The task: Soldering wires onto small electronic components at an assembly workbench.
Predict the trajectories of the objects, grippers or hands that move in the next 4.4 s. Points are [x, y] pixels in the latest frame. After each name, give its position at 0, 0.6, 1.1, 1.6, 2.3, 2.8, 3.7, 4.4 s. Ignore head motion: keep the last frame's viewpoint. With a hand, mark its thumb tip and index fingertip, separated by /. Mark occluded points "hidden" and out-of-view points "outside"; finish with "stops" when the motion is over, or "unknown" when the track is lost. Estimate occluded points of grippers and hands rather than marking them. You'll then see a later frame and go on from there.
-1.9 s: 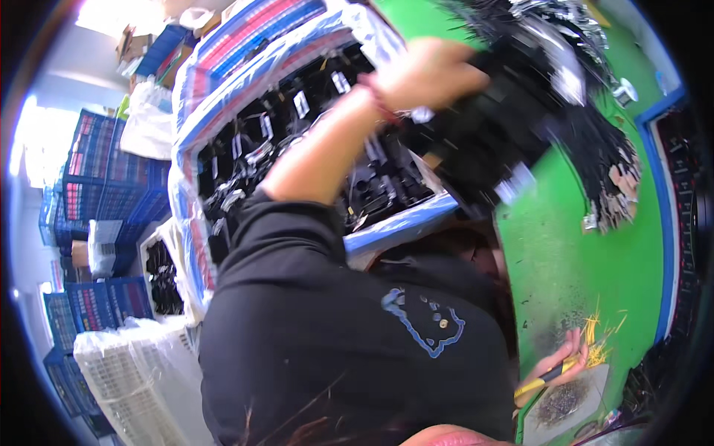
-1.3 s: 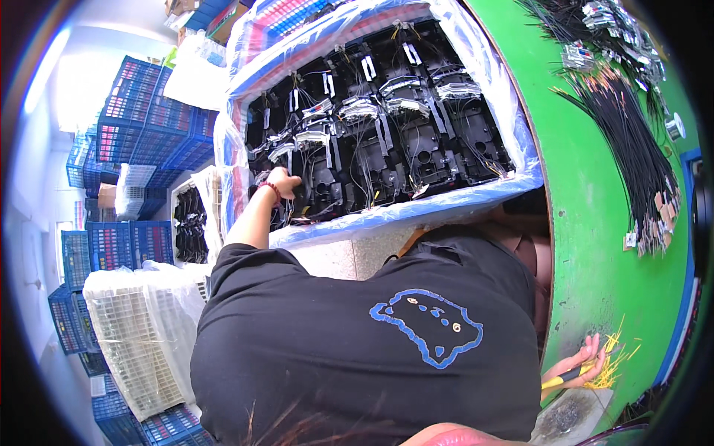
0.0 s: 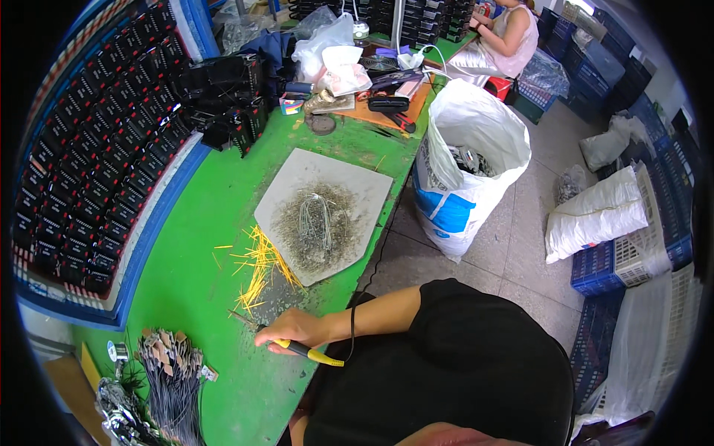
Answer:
yellow and black soldering iron: [295, 347] [291, 347] [290, 346] [289, 345] hidden [243, 348] [303, 324] [298, 331]
left hand: [294, 421]/[291, 419] [294, 398]/[291, 395] [292, 393]/[286, 390] unknown

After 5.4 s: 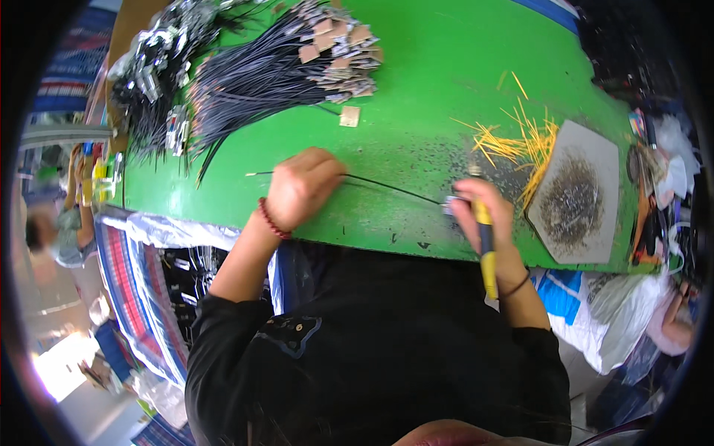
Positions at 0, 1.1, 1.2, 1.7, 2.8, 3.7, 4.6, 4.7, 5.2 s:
yellow and black soldering iron: [484, 232] [547, 265] [548, 256] [590, 277] [553, 262] [509, 248] [542, 263] stops
black cable with small square board: [363, 180] [431, 193] [431, 193] [382, 182] [382, 175] [368, 174] stops
short yellow wire: hidden hidden hidden hidden hidden [438, 197] [421, 197] stops
left hand: [338, 176]/[339, 172] [481, 156]/[484, 151] [481, 149]/[482, 144] [425, 200]/[428, 196] [432, 200]/[433, 197] [430, 197]/[430, 198] [481, 154]/[482, 147] [478, 151]/[479, 146] [470, 141]/[476, 135]
right hand: [452, 202]/[459, 185] [541, 251]/[544, 217] [546, 257]/[544, 209] [580, 246]/[585, 242] [535, 244]/[541, 233] [482, 232]/[491, 224] [525, 245]/[532, 238] stops

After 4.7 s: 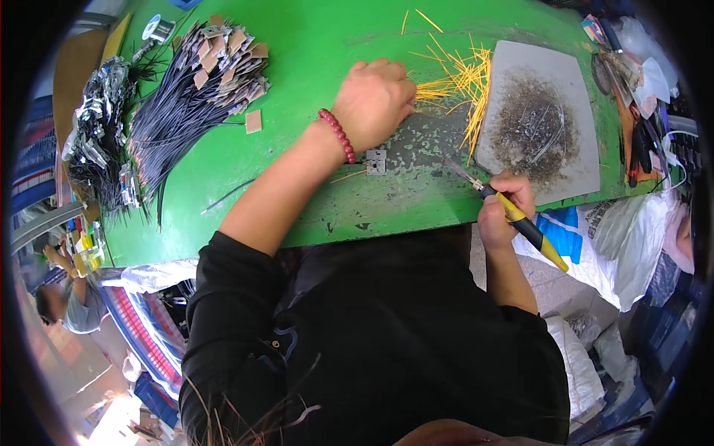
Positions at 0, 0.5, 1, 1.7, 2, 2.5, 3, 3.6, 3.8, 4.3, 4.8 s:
yellow and black soldering iron: [514, 213] [517, 209] [475, 207] [467, 208] [473, 208] [437, 197] [446, 195] [474, 193] [534, 227] [517, 104] [386, 140]
black cable with small square board: [250, 182] [250, 182] [250, 182] [250, 182] [250, 182] [263, 176] [280, 171] stops
short yellow wire: hidden [401, 81] [361, 170] [367, 171] [369, 172] [358, 174] [347, 176] stops
silver component with thin black wires: hidden hidden hidden hidden hidden hidden [143, 165] [71, 180] [104, 105] [294, 2] [291, 62]
left hand: [405, 105]/[403, 100] [386, 98]/[388, 89] [360, 177]/[357, 174] [364, 173]/[361, 174] [367, 173]/[363, 174] [366, 176]/[357, 177] [137, 174]/[129, 172] [62, 204]/[57, 177] [78, 156]/[71, 117] [275, 28]/[296, 3] [296, 49]/[313, 52]
right hand: [487, 195]/[496, 186] [492, 192]/[498, 182] [440, 196]/[448, 184] [432, 197]/[440, 186] [439, 196]/[447, 183] [405, 164]/[400, 148] [413, 163]/[411, 140] [442, 160]/[444, 132] [459, 153]/[483, 119] [421, 40]/outside [332, 123]/[326, 100]

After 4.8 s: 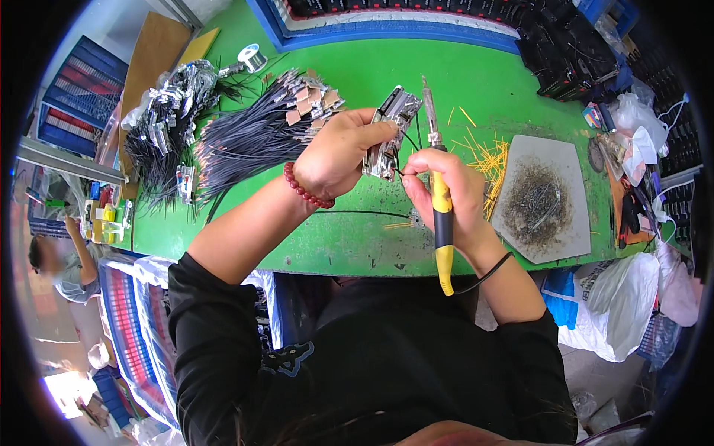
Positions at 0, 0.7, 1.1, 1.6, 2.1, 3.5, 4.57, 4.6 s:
yellow and black soldering iron: [441, 192] [438, 226] [435, 233] [453, 236] [459, 243] [570, 274] [541, 265] [531, 263]
silver component with thin black wires: [390, 132] [283, 187] [279, 193] stops
left hand: [395, 125]/[402, 129] [285, 184]/[278, 170] [399, 223]/[404, 209] [408, 230]/[411, 225] [415, 226]/[414, 221] stops
right hand: [406, 178]/[415, 160] [419, 209]/[412, 199] [411, 223]/[411, 210] [427, 217]/[432, 199] [430, 230]/[443, 210] [562, 251]/[566, 240] [521, 247]/[527, 240] [509, 246]/[516, 239]

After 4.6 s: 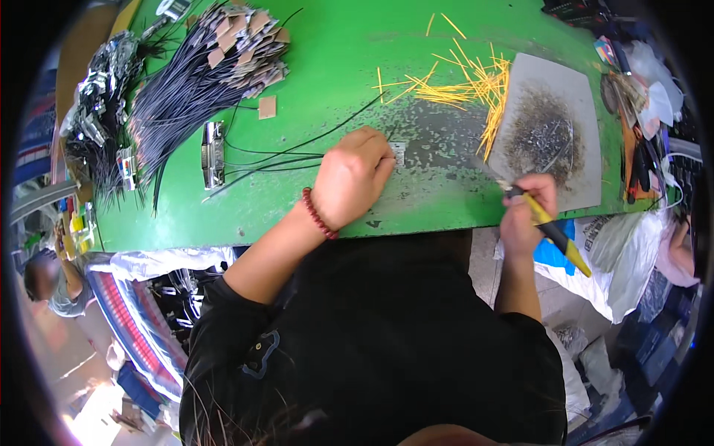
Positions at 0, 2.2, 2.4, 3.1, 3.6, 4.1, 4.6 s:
yellow and black soldering iron: [539, 217] [490, 206] [487, 204] [484, 204] [466, 159] [460, 172] [466, 186]
left hand: [387, 160]/[384, 157] [391, 154]/[386, 154] [391, 153]/[385, 153] [388, 153]/[385, 150] [403, 159]/[401, 149] [394, 161]/[392, 151] [392, 160]/[388, 157]
right hand: [512, 194]/[521, 184] [455, 187]/[465, 182] [450, 187]/[460, 182] [463, 175]/[464, 151] [418, 132]/[440, 102] [413, 152]/[429, 121] [424, 163]/[436, 140]

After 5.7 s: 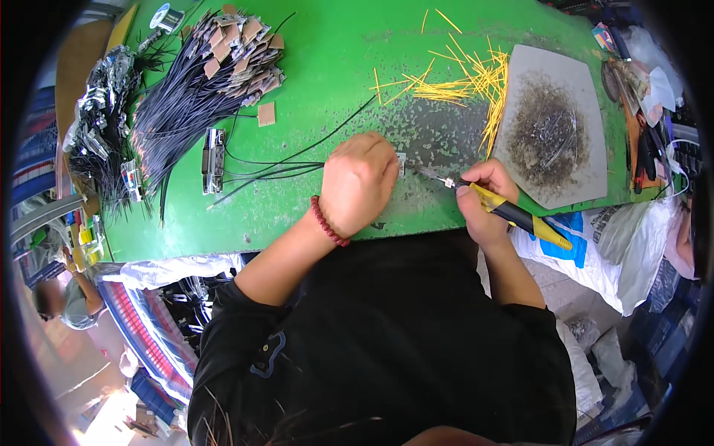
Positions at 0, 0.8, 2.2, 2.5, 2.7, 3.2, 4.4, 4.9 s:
yellow and black soldering iron: [498, 204] [499, 203] [499, 205] [494, 203] [489, 202] [500, 200] [444, 196] [459, 200]
black cable with small square board: [303, 167] [303, 167] [303, 167] [303, 167] [303, 167] [303, 167] [287, 169] [264, 177]
left hand: [391, 163]/[387, 161] [392, 162]/[389, 160] [392, 160]/[389, 159] [392, 161]/[390, 159] [393, 160]/[389, 158] [391, 160]/[389, 158] [266, 116]/[275, 111] [206, 124]/[209, 97]
right hand: [456, 186]/[466, 180] [460, 188]/[470, 179] [461, 189]/[471, 180] [455, 189]/[466, 181] [451, 188]/[462, 181] [467, 182]/[479, 172] [419, 172]/[411, 149] [433, 167]/[427, 153]

